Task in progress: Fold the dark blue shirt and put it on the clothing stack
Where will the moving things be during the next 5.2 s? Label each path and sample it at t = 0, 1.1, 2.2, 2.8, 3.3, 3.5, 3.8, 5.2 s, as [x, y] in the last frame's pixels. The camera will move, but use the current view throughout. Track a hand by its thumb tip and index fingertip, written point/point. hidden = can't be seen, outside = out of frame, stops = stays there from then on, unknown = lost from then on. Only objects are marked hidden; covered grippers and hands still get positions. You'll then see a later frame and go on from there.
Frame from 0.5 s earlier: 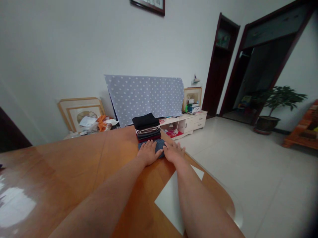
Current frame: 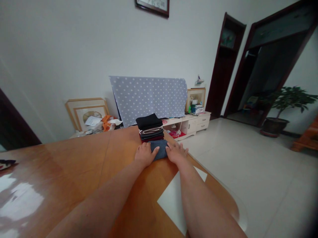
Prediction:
dark blue shirt: [157, 149] [155, 154] [146, 157] outside outside outside outside outside
left hand: [159, 148]/[151, 144] outside outside outside outside outside outside outside
right hand: [166, 146]/[168, 143] [181, 135]/[180, 130] [165, 157]/[162, 154] [117, 197]/[126, 199] unknown

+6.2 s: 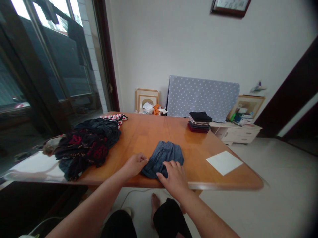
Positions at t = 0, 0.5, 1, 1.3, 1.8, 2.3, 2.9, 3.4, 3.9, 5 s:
dark blue shirt: [163, 159] [169, 161] [167, 160] [168, 160] [171, 163] [175, 162] [179, 159] [179, 141] [154, 140] [158, 150]
left hand: [148, 159]/[146, 162] [145, 167]/[146, 165] [153, 166]/[151, 162] [152, 179]/[153, 174] [150, 180]/[153, 173] [153, 176]/[155, 176] [164, 164]/[167, 153] [156, 126]/[156, 126] [145, 107]/[142, 108] [141, 111]/[143, 111]
right hand: [160, 172]/[163, 165] [192, 164]/[192, 165] [179, 166]/[177, 160] [172, 162]/[171, 163] [201, 166]/[200, 166] [154, 180]/[156, 170] [183, 158]/[181, 157] [201, 129]/[202, 127] [192, 122]/[194, 117] [190, 118]/[192, 116]

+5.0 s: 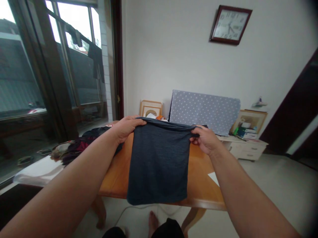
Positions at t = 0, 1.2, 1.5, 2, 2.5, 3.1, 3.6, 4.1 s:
dark blue shirt: [160, 161] [161, 166] stops
left hand: [147, 124]/[149, 124] [139, 184]/[143, 183] [144, 177]/[142, 179] [142, 149]/[143, 149] unknown
right hand: [191, 132]/[193, 130] [187, 186]/[182, 182] [187, 182]/[183, 178] [185, 161]/[187, 167] [186, 161]/[186, 167] stops

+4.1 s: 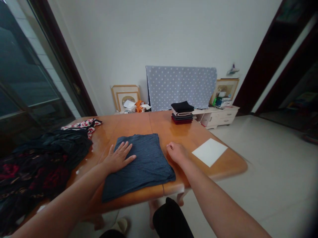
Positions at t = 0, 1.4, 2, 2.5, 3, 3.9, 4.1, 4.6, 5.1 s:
dark blue shirt: [139, 165] [139, 165] [139, 165] [146, 161] [146, 161] [142, 164] stops
left hand: [135, 158]/[134, 146] [160, 171]/[161, 161] [160, 140]/[155, 139] [149, 133]/[149, 137] [154, 136]/[152, 136] [135, 138]/[129, 139] [133, 140]/[126, 139] [157, 145]/[155, 139] [157, 150]/[155, 143]

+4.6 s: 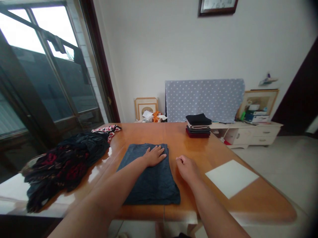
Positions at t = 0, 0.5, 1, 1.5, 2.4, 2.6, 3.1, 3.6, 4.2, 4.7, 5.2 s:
dark blue shirt: [149, 175] [149, 175] [149, 175] [145, 175] [145, 174] [143, 175] [143, 176] [141, 171] [139, 172] [137, 173] [140, 171]
left hand: [166, 157]/[165, 150] [164, 162]/[164, 154] [157, 190]/[160, 173] [107, 202]/[112, 198] [109, 214]/[115, 213] [108, 211]/[114, 209] [107, 212]/[111, 209] [149, 209]/[154, 203] [162, 194]/[163, 187] [156, 190]/[158, 185] [148, 190]/[151, 178]
right hand: [178, 158]/[179, 164] [179, 158]/[179, 164] [179, 159]/[180, 166] [178, 164]/[179, 168] [178, 191]/[182, 196] [177, 192]/[179, 190] [177, 196]/[178, 192] [175, 191]/[181, 196] [167, 176]/[169, 182] unknown

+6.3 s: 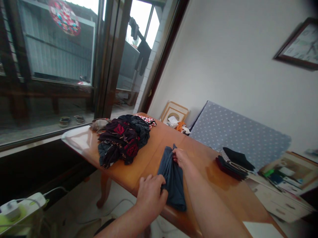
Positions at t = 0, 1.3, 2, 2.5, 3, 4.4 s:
left hand: [162, 192]/[166, 187] [159, 192]/[165, 190] [166, 177]/[168, 177] [169, 149]/[166, 152] [168, 146]/[166, 147] [185, 161]/[182, 153]
right hand: [172, 152]/[172, 152] [182, 193]/[180, 192] [182, 201]/[181, 201] [184, 200]/[182, 198] stops

